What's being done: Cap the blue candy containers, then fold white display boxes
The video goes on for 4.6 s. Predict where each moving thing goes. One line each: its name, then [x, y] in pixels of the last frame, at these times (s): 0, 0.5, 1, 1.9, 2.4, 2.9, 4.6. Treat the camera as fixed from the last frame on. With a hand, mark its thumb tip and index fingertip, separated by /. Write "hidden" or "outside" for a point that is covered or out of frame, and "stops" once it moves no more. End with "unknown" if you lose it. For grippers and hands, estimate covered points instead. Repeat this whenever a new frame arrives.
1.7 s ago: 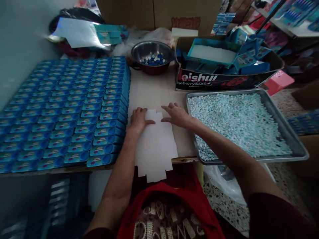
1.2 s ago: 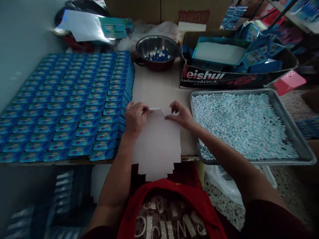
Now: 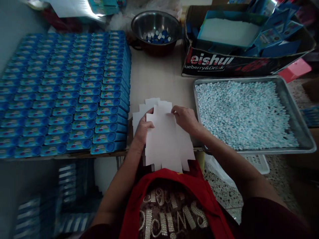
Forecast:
left hand: [153, 125]/[155, 109] [152, 127]/[156, 111] [161, 119]/[162, 113] [162, 115]/[160, 113] [156, 118]/[157, 114] [158, 113]/[158, 112] unknown
right hand: [176, 113]/[172, 112] [178, 114]/[175, 114] [175, 116]/[169, 116] [172, 116]/[170, 109] [158, 117]/[161, 114] [159, 118]/[158, 114] [177, 138]/[173, 123]

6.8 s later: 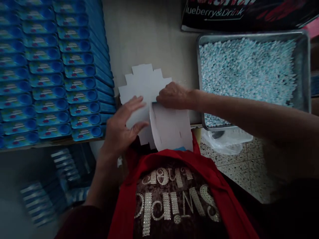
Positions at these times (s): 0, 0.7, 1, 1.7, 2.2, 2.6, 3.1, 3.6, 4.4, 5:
white and teal cardboard display box: hidden [165, 108] [163, 107] [163, 113] [152, 107] [153, 108] hidden outside stops
white and teal cardboard display box: [144, 90] [144, 90] [144, 90] [144, 90] [144, 90] [144, 90] [144, 90] [144, 90] [166, 120] [169, 117]
left hand: [151, 118]/[149, 105] [161, 113]/[157, 110] [161, 121]/[153, 118] [158, 97]/[163, 88] [156, 116]/[150, 114] [155, 120]/[149, 126] [155, 76]/[142, 57] [143, 72]/[141, 65] [145, 107]/[149, 91] [145, 109]/[145, 82]

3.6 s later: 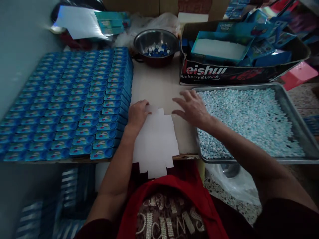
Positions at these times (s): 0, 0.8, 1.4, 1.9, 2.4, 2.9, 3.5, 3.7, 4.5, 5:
white and teal cardboard display box: [155, 143] [165, 144] [168, 145] [165, 143] [167, 146] [167, 148] [170, 148] [171, 148] [154, 138] [164, 152]
left hand: [150, 111]/[150, 107] [147, 137]/[152, 124] [148, 138]/[150, 118] [149, 132]/[155, 121] [155, 117]/[150, 115] [158, 126]/[157, 122] [157, 119]/[153, 122] [153, 126]/[153, 117] [135, 152]/[137, 147] [149, 150]/[151, 135]
right hand: [173, 109]/[172, 98] [181, 127]/[183, 120] [180, 122]/[179, 123] [175, 122]/[172, 122] [170, 120]/[165, 118] [164, 121]/[164, 118] [152, 125]/[155, 123] [157, 126]/[159, 125] [149, 126]/[142, 119] [172, 143]/[166, 130]

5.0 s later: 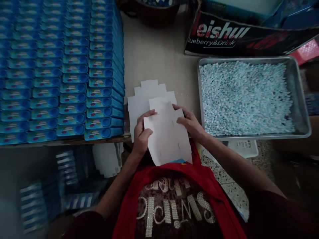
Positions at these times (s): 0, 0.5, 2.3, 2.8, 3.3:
white and teal cardboard display box: [167, 131] [171, 133] [180, 134] [176, 125] [171, 115]
left hand: [153, 130]/[154, 113] [159, 122]/[160, 115] [167, 109]/[170, 112] unknown
right hand: [178, 122]/[171, 108] [183, 124]/[171, 113] [169, 115]/[176, 115] unknown

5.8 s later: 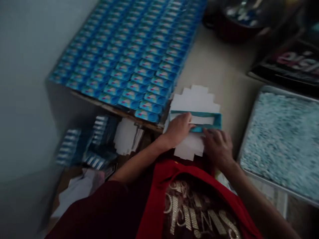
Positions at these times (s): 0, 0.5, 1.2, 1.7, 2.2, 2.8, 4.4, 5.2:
white and teal cardboard display box: [195, 121] [193, 120] [192, 125] [195, 125] outside outside outside hidden
white and teal cardboard display box: [194, 102] [194, 102] [194, 102] [194, 102] [194, 102] [194, 102] [204, 136] [200, 137]
left hand: [194, 125]/[190, 123] [190, 131]/[184, 129] [192, 136]/[190, 132] [194, 135]/[196, 134] [199, 101]/[198, 87] [201, 102]/[201, 88] [197, 125]/[214, 103] [204, 118]/[204, 107]
right hand: [206, 138]/[204, 131] [197, 132]/[200, 132] [199, 134]/[201, 131] [214, 125]/[211, 125] outside [203, 105]/[210, 93] [219, 124]/[216, 114] [216, 116]/[210, 113]

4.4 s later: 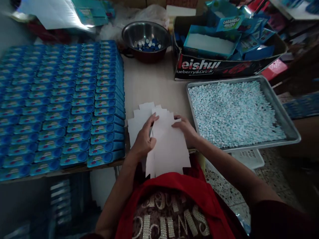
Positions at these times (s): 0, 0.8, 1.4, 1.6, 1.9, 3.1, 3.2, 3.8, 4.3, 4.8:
white and teal cardboard display box: [167, 143] [166, 146] [167, 146] [167, 146] [163, 148] [161, 148] [162, 138] [162, 142] [167, 155] [169, 152]
left hand: [154, 140]/[156, 115] [155, 131]/[152, 121] [156, 125]/[151, 117] [151, 124]/[152, 121] [152, 124]/[149, 123] [153, 119]/[148, 120] [157, 129]/[155, 118] [147, 152]/[142, 146] [152, 144]/[153, 135] [160, 130]/[160, 128]
right hand: [173, 126]/[169, 118] [167, 122]/[163, 121] [168, 123]/[165, 114] [169, 125]/[166, 113] [168, 124]/[163, 115] [146, 124]/[148, 122] [166, 118]/[173, 115] [160, 126]/[154, 123] [170, 141]/[159, 131] [176, 135]/[168, 129]

